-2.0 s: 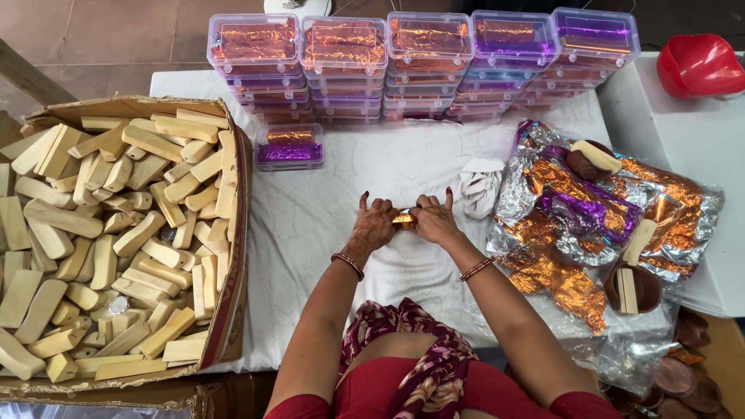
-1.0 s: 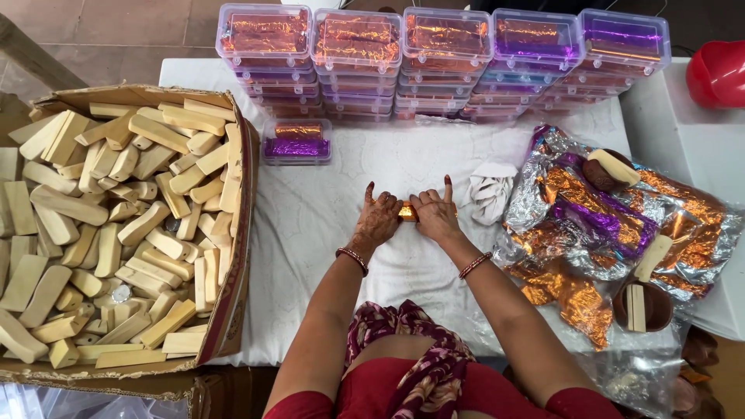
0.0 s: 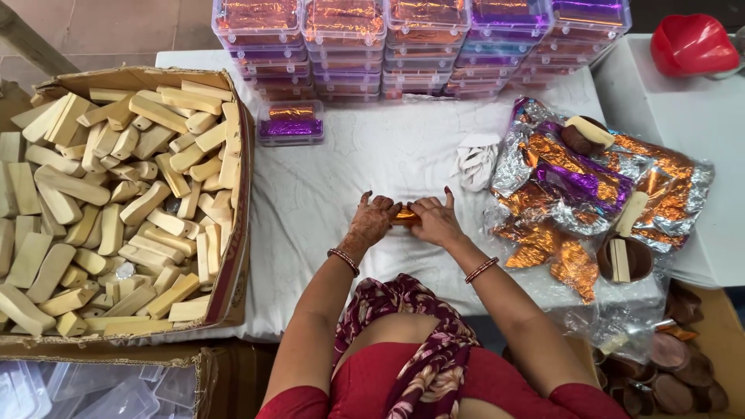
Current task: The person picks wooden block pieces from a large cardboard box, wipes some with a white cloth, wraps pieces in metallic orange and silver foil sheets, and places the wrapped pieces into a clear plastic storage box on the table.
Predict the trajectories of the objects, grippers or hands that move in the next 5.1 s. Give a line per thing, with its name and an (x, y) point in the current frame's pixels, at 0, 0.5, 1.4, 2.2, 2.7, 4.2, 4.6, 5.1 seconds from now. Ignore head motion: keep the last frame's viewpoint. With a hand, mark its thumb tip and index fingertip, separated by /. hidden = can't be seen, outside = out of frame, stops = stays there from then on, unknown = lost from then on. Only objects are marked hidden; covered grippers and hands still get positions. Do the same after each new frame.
left hand: (389, 226)/(397, 206) (390, 225)/(391, 218) (394, 230)/(399, 222) (388, 229)/(396, 221) (391, 227)/(399, 215) (386, 218)/(395, 219) (383, 221)/(394, 220) (391, 250)/(401, 212)
right hand: (415, 227)/(410, 205) (419, 229)/(412, 219) (420, 231)/(411, 228) (422, 226)/(410, 225) (423, 225)/(412, 216) (412, 242)/(410, 230) (416, 236)/(411, 231) (417, 234)/(408, 228)

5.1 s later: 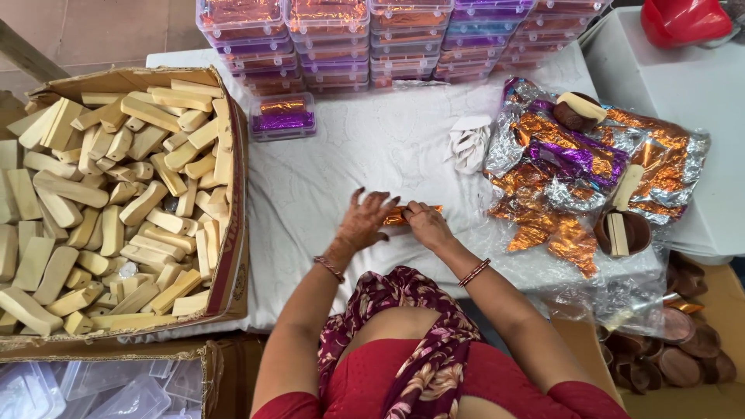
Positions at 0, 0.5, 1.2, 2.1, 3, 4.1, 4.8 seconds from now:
orange foil-wrapped block: (403, 214) (418, 213) (420, 206) (423, 205) (423, 204) (421, 206) (420, 190)
left hand: (390, 235)/(398, 197) (404, 217)/(407, 211) (407, 202)/(410, 200) (418, 208)/(414, 188) (410, 212)/(411, 202) (393, 212)/(401, 201) (364, 177)/(359, 176)
right hand: (415, 218)/(406, 214) (440, 211)/(425, 209) (438, 209)/(430, 199) (437, 194)/(428, 196) (440, 209)/(434, 206) (441, 212)/(426, 204) (450, 200)/(439, 189)

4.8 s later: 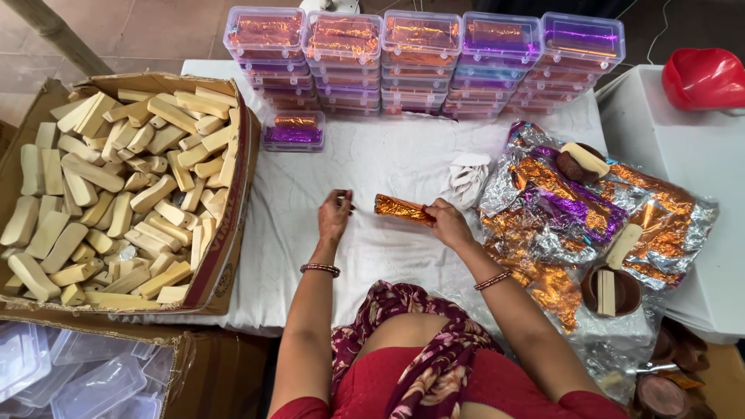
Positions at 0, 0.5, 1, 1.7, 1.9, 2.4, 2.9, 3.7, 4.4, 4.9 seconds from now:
orange foil-wrapped block: (405, 209) (407, 213) (410, 218) (402, 212) (389, 213) (404, 214) (410, 211) (425, 218) (426, 219) (401, 225)
left hand: (350, 191)/(347, 190) (381, 203)/(370, 189) (418, 245)/(428, 205) (396, 213)/(402, 205) (382, 215)/(388, 209) (397, 215)/(405, 209) (406, 210)/(412, 205) (422, 222)/(425, 213) (416, 228)/(418, 212) (382, 228)/(386, 218)
right hand: (433, 224)/(423, 211) (435, 223)/(423, 211) (425, 226)/(422, 218) (455, 228)/(437, 214) (445, 221)/(449, 204) (426, 221)/(430, 199) (437, 219)/(437, 201) (432, 223)/(430, 213) (436, 222)/(431, 213) (399, 228)/(394, 217)

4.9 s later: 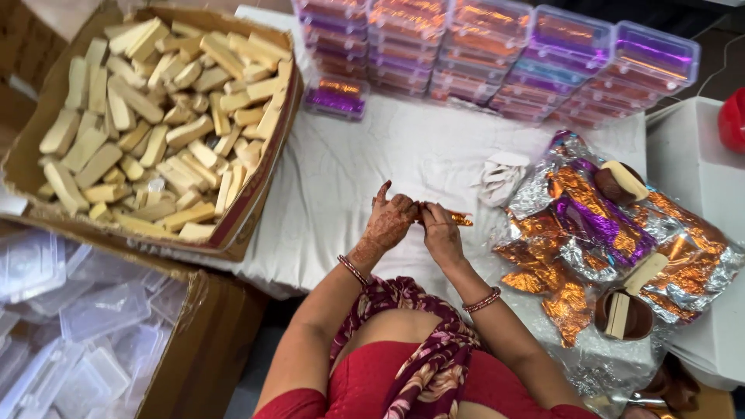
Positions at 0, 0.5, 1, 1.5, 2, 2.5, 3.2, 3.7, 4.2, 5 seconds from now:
orange foil-wrapped block: (428, 215) (430, 177) (422, 185) (411, 197) (425, 200) (476, 218) (441, 217) (463, 196) (423, 204) (424, 195)
clear plastic hinged box: (41, 378) (41, 378) (41, 378) (39, 397) (174, 196) (405, 193) (410, 193) (419, 192) stops
left hand: (409, 215)/(415, 206) (158, 220)/(142, 217) (135, 347)/(61, 365) (103, 344)/(96, 344) (155, 217)/(120, 210) (397, 216)/(388, 198) (392, 183)/(382, 175) (410, 185)/(389, 159) (394, 156)/(397, 150) (410, 211)/(400, 185)
right hand: (426, 218)/(423, 206) (440, 194)/(444, 181) (426, 195)/(435, 186) (415, 206)/(424, 197) (430, 212)/(442, 204) (474, 224)/(486, 218) (450, 228)/(445, 213) (471, 203)/(465, 194) (429, 209)/(429, 202) (428, 202)/(421, 188)

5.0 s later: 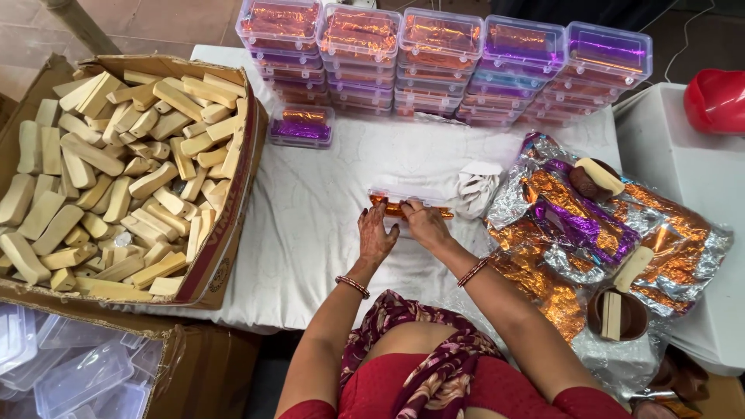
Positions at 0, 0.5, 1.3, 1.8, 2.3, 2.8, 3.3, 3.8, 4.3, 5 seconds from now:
left hand: (396, 226)/(384, 201) (394, 227)/(391, 205) (390, 218)/(396, 210) (394, 216)/(397, 203) (390, 210)/(394, 200) (391, 205)/(390, 195) (401, 221)/(394, 202) (402, 221)/(394, 199) (394, 224)/(391, 200) (398, 234)/(389, 208)
right hand: (412, 216)/(404, 203) (408, 219)/(398, 216) (414, 223)/(420, 205) (418, 218)/(415, 202) (418, 217)/(420, 196) (422, 219)/(414, 199) (416, 218)/(421, 200) (410, 223)/(428, 209) (411, 216)/(425, 198) (415, 236)/(416, 215)

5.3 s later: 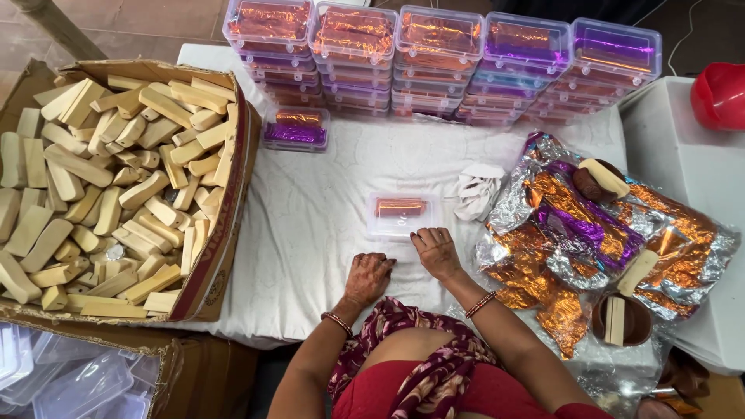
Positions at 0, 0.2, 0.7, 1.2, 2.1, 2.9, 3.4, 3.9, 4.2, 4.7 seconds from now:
orange foil-wrapped block: (399, 206) (399, 206) (390, 190) (426, 142) (419, 142) stops
clear plastic hinged box: (402, 216) (401, 212) (395, 197) (426, 148) stops
crumpled white cloth: (477, 192) (477, 192) (477, 192) (477, 192) (477, 192) (477, 192) (468, 201) (446, 244) (441, 228) (460, 211)
pale wooden block: hidden hidden hidden hidden hidden hidden (385, 247) (401, 222) (404, 217) (425, 227)
left hand: (389, 274)/(393, 260) (399, 283)/(400, 260) (402, 288)/(404, 262) (401, 293)/(401, 267) (159, 207)/(180, 190) (133, 193)/(118, 182) (384, 248)/(379, 236) (398, 209)/(406, 204) (393, 209)/(394, 199) (433, 219)/(429, 207)
right hand: (415, 240)/(413, 236) (417, 237)/(414, 234) (406, 216)/(400, 210) (426, 167)/(422, 159) (414, 239)/(423, 216) (393, 255)/(402, 234) (450, 224)/(476, 198) (436, 236)/(442, 213) (443, 231)/(435, 224) (459, 209)/(465, 192)

